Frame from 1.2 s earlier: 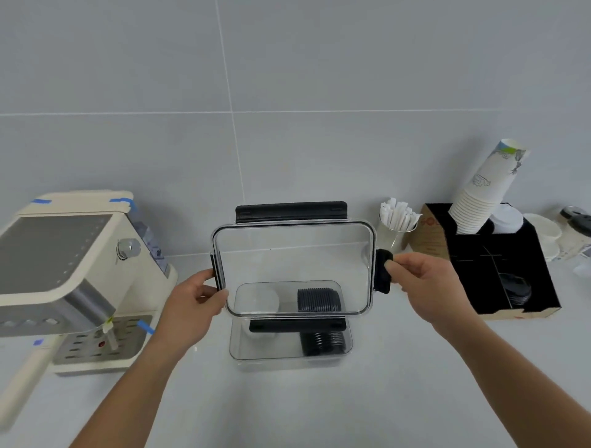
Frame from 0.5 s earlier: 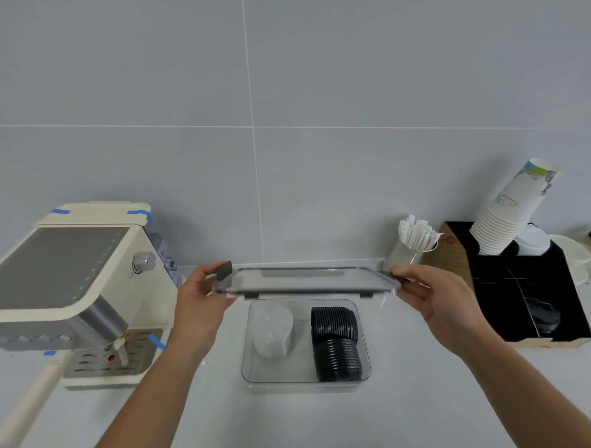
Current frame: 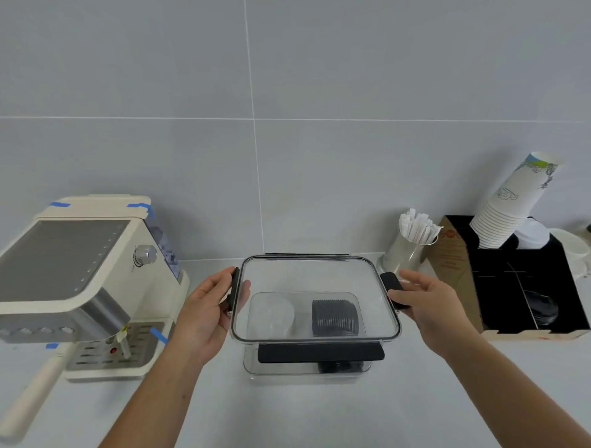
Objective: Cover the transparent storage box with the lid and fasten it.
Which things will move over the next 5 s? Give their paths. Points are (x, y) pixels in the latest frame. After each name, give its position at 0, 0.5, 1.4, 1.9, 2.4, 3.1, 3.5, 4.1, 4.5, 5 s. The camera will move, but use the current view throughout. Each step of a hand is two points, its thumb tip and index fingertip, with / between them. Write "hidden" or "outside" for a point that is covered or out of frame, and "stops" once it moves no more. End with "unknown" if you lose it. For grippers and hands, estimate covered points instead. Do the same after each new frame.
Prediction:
clear lid with black latches: (314, 299) (307, 317) (305, 328) stops
left hand: (228, 276)/(238, 271) (234, 297)/(239, 288) (239, 315)/(246, 305) (246, 293)/(252, 296) (272, 284)/(275, 282) (274, 285)/(271, 281) (262, 300)/(254, 285) (260, 307)/(247, 303) (258, 310)/(244, 310) (260, 308)/(245, 319)
right hand: (390, 297)/(394, 276) (376, 315)/(369, 301) (367, 327)/(361, 311) (364, 317)/(365, 303) (359, 322)/(360, 307) (361, 325)/(361, 309) (362, 326)/(360, 315) (361, 328)/(360, 321) (360, 324)/(362, 317) (363, 322)/(371, 316)

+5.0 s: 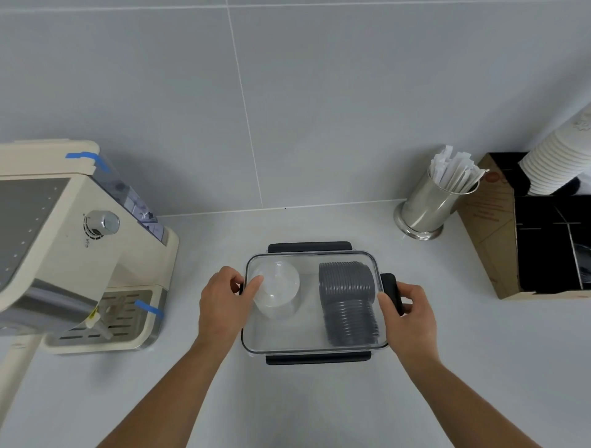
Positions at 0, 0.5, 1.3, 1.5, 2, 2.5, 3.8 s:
clear lid with black latches: (314, 302) (315, 303) (317, 302) (318, 301) (317, 302) (317, 302) (305, 280)
transparent storage box: (313, 307) (313, 307) (313, 307) (313, 307) (313, 307) (313, 307) (305, 284)
left hand: (259, 276)/(242, 289) (259, 273)/(241, 277) (283, 334)/(278, 305) (302, 369)/(303, 325) (301, 360)/(303, 328) (304, 365)/(305, 326) (240, 285)/(238, 271)
right hand: (382, 292)/(392, 284) (383, 296)/(378, 306) (379, 285)/(385, 269) (357, 265)/(355, 246) (332, 251)/(330, 258) (336, 253)/(334, 249) (369, 284)/(362, 272)

